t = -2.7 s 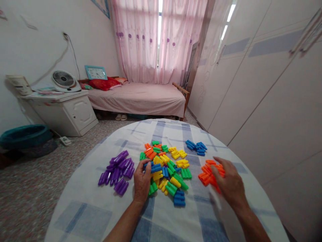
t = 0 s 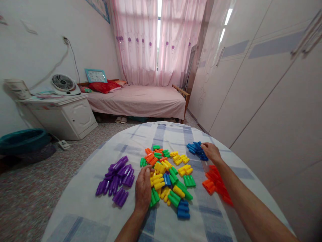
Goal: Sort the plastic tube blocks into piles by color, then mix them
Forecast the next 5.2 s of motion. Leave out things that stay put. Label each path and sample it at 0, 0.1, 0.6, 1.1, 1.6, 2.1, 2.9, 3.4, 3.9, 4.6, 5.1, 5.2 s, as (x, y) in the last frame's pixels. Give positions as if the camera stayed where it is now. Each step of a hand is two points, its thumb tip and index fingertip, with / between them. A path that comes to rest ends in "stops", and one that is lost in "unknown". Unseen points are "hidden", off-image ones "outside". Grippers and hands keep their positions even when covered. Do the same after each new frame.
blue tube block: (168, 179) (168, 179) (168, 179) (174, 172) (210, 146) (207, 148) (207, 148) hidden hidden hidden hidden hidden
purple tube block: hidden hidden hidden (166, 180) (166, 180) (166, 180) (166, 180) (171, 186) hidden hidden (139, 180) (145, 181)
wide yellow tube block: (157, 182) (157, 182) (157, 182) (157, 182) (157, 182) (157, 182) hidden hidden hidden hidden (150, 239) (150, 239)
left hand: (149, 169)/(153, 168) (149, 169)/(153, 168) (148, 168)/(153, 168) (148, 169)/(152, 168) (148, 169)/(152, 168) (148, 169)/(153, 168) (155, 173)/(157, 170) (169, 188)/(171, 183) (173, 182)/(170, 177) unknown
right hand: (202, 145)/(199, 147) (203, 145)/(200, 146) (173, 179)/(169, 171) (179, 176)/(176, 165) (209, 147)/(215, 146) (202, 154)/(201, 151) (172, 180)/(170, 174) (189, 186)/(185, 179) (191, 184)/(186, 180) (190, 185)/(185, 179) (187, 185)/(185, 177) (185, 190)/(184, 178)

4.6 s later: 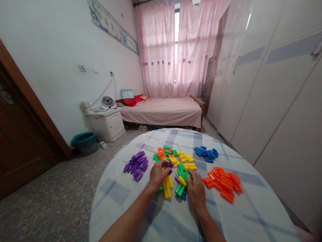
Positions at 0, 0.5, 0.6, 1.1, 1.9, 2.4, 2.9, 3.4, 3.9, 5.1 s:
purple tube block: hidden (149, 162) (153, 164) (153, 160) (132, 167) hidden hidden hidden hidden hidden
purple tube block: (177, 179) (177, 179) (177, 179) hidden hidden (176, 178) (156, 172) (137, 166) hidden hidden
right hand: (188, 175)/(186, 172) (186, 175)/(186, 171) (183, 177)/(184, 170) (179, 181)/(179, 176) (191, 174)/(189, 171) (188, 176)/(187, 173) (188, 175)/(187, 173) (188, 176)/(187, 173) (188, 176)/(187, 173) (180, 183)/(178, 176)

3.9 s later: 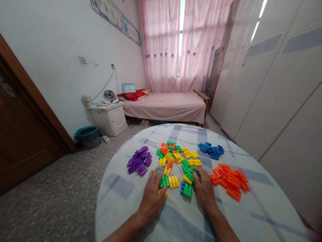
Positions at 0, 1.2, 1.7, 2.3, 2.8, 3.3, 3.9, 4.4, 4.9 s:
yellow tube block: (195, 163) (195, 163) (195, 163) (191, 162) (190, 159) (191, 160) (185, 136) (180, 132) (180, 132)
left hand: (164, 186)/(163, 172) (163, 151)/(166, 150) stops
right hand: (194, 173)/(193, 170) (185, 179)/(183, 172) (193, 177)/(193, 168) (194, 167)/(191, 160) (194, 166)/(190, 161) (198, 169)/(195, 163) (189, 141)/(189, 139) (185, 150)/(186, 148) (188, 146)/(188, 146)

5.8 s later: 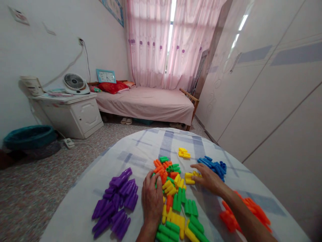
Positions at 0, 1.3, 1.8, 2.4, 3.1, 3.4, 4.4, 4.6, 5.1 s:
yellow tube block: (197, 176) (187, 151) hidden hidden hidden hidden hidden hidden hidden
yellow tube block: (190, 178) (187, 178) (190, 154) hidden hidden hidden hidden hidden hidden
heap of mixed-color tube blocks: (176, 200) (176, 200) (176, 200) (176, 200) (176, 200) (174, 205) (172, 200) (172, 199) (177, 212)
left hand: (158, 179)/(160, 175) (158, 179)/(160, 174) (158, 179)/(160, 174) (159, 179)/(160, 174) (161, 180)/(163, 178) (168, 184)/(169, 185) (168, 162)/(167, 158) (175, 161)/(173, 159) (187, 192)/(189, 185)
right hand: (193, 174)/(190, 166) (190, 176)/(186, 166) (189, 158)/(189, 150) (184, 148)/(184, 145) (201, 199)/(194, 193) (201, 201)/(194, 196) (202, 201)/(194, 197) (203, 200)/(194, 196) (204, 199)/(198, 186)

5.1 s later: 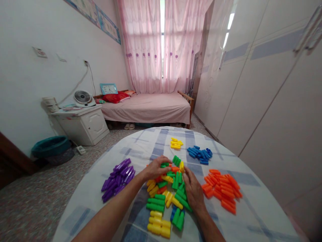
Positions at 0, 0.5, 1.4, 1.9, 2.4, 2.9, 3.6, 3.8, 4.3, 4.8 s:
yellow tube block: (182, 167) (182, 167) (182, 167) (182, 167) (182, 167) (182, 167) (180, 151) (166, 139) (167, 138) (161, 141)
left hand: (171, 169)/(174, 165) (182, 241)/(186, 204) (152, 175)/(155, 169) (146, 170)/(151, 167) stops
right hand: (185, 174)/(184, 167) (185, 174)/(183, 167) (184, 176)/(183, 169) (182, 178)/(180, 171) (205, 163)/(210, 152) (199, 159)/(204, 146) (184, 156)/(183, 152) (171, 143)/(171, 141) (171, 139)/(174, 138) (167, 137)/(168, 136)

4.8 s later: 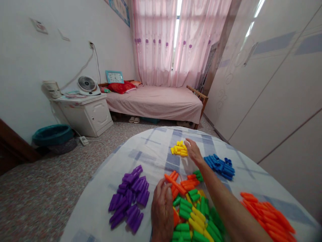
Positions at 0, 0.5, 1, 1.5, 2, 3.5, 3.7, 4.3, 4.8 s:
green tube block: (198, 175) (200, 177) (239, 229) outside outside stops
green tube block: (217, 220) (217, 220) (217, 220) (217, 220) (217, 221) outside stops
green tube block: hidden (218, 240) (218, 240) (218, 240) (218, 240) (214, 232) (219, 236) (212, 216) (207, 219)
heap of mixed-color tube blocks: (192, 212) (192, 212) (192, 212) (192, 212) (192, 212) (192, 212) (192, 212) (191, 222) (189, 221)
left hand: (167, 190)/(171, 183) (167, 189)/(171, 183) (168, 189)/(171, 183) (167, 189)/(172, 185) (168, 189)/(172, 185) (168, 189)/(172, 185) (168, 189)/(172, 185) (183, 206)/(185, 197) (191, 210)/(192, 199)
right hand: (186, 143)/(185, 141) (203, 183)/(196, 173) (239, 238)/(233, 217) outside outside/(213, 218) (218, 239)/(211, 220) (221, 241)/(215, 220) (215, 222)/(212, 204) (202, 216)/(196, 200)

